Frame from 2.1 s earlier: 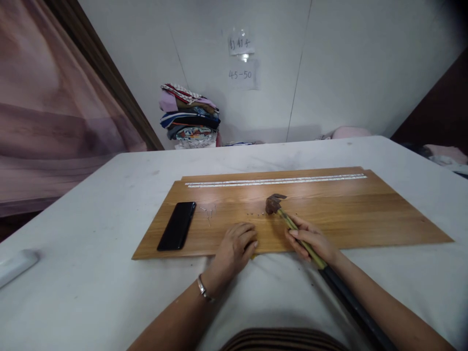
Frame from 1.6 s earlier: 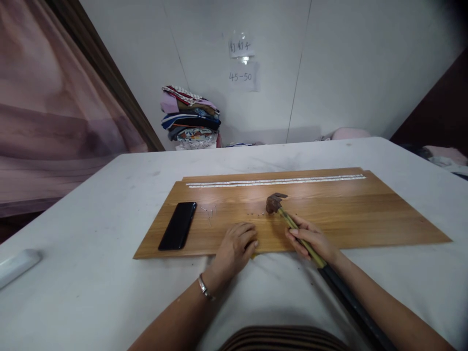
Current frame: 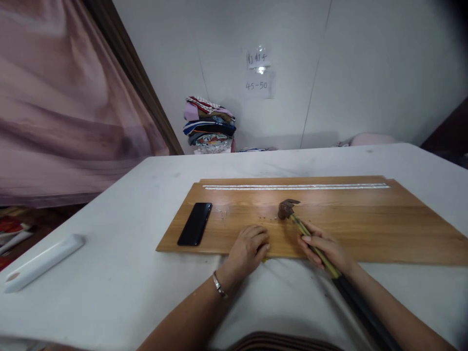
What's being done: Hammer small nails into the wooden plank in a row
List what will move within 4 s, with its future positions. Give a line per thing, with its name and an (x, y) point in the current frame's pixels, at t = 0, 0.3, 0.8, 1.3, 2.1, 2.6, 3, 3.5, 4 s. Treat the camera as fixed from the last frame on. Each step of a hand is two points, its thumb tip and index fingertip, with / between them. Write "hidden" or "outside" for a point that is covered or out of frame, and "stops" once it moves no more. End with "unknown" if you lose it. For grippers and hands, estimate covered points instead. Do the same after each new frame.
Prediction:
left hand: (268, 246)/(271, 242) (268, 245)/(271, 241) (268, 245)/(271, 240) (268, 244)/(271, 240) (266, 240)/(265, 226) (266, 240)/(265, 227) (266, 240)/(265, 227) (267, 240)/(266, 227) (268, 243)/(267, 231)

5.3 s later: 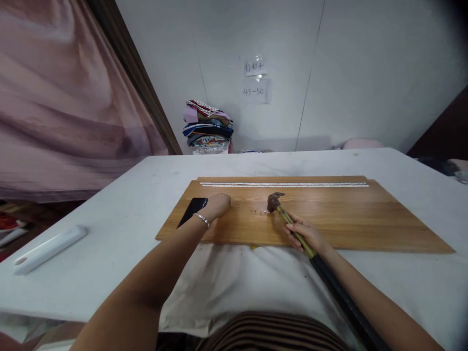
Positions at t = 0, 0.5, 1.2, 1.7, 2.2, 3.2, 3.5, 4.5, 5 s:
claw hammer with yellow and black handle: (309, 251) (310, 252) (309, 251) (312, 248) (317, 245) (317, 244) (316, 244) (316, 249) (315, 249)
left hand: (226, 208)/(226, 208) (227, 210)/(228, 211) (233, 210)/(231, 211) (229, 211)/(231, 210) (271, 207)/(274, 208) (276, 209)/(278, 210) (277, 210)/(278, 211) (274, 212)/(272, 191) unknown
right hand: (286, 225)/(278, 213) (286, 226)/(279, 214) (285, 226)/(278, 216) (290, 222)/(282, 210) (297, 216)/(292, 208) (297, 216)/(294, 212) (296, 217)/(295, 214) (293, 221)/(287, 213) (292, 222)/(283, 211)

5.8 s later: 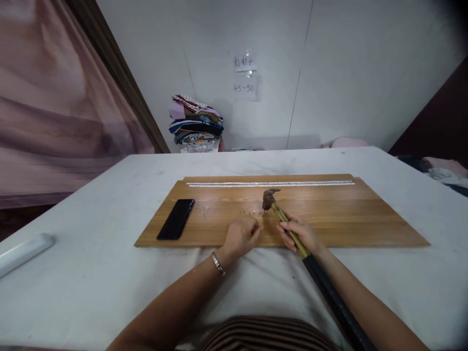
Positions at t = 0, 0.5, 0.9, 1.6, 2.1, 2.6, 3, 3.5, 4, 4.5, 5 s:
left hand: (259, 227)/(256, 232) (257, 228)/(254, 234) (244, 220)/(241, 225) (230, 213)/(228, 218) stops

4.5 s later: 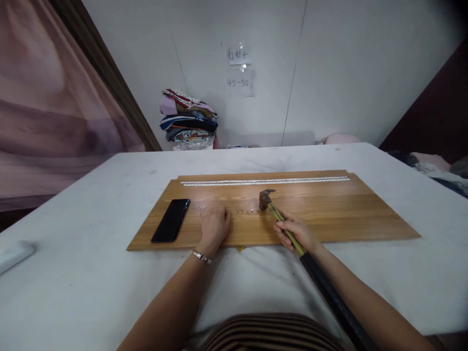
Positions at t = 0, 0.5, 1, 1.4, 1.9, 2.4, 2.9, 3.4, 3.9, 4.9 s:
claw hammer with yellow and black handle: (300, 250) (299, 250) (299, 250) (300, 251) (300, 250) (300, 250) (300, 251) (299, 250) (301, 249) (233, 209)
left hand: (228, 212)/(226, 217) (228, 211)/(226, 217) (228, 212)/(225, 217) (228, 211)/(225, 217) (228, 212)/(226, 217) (228, 212)/(226, 217) (228, 212)/(225, 217) (228, 211)/(226, 217) (228, 211)/(226, 217) (253, 161)/(249, 178)
right hand: (277, 224)/(268, 206) (277, 224)/(268, 209) (277, 224)/(268, 208) (278, 223)/(268, 209) (278, 223)/(269, 208) (278, 223)/(269, 208) (277, 223)/(269, 208) (277, 223)/(269, 210) (278, 222)/(270, 208) (239, 184)/(244, 161)

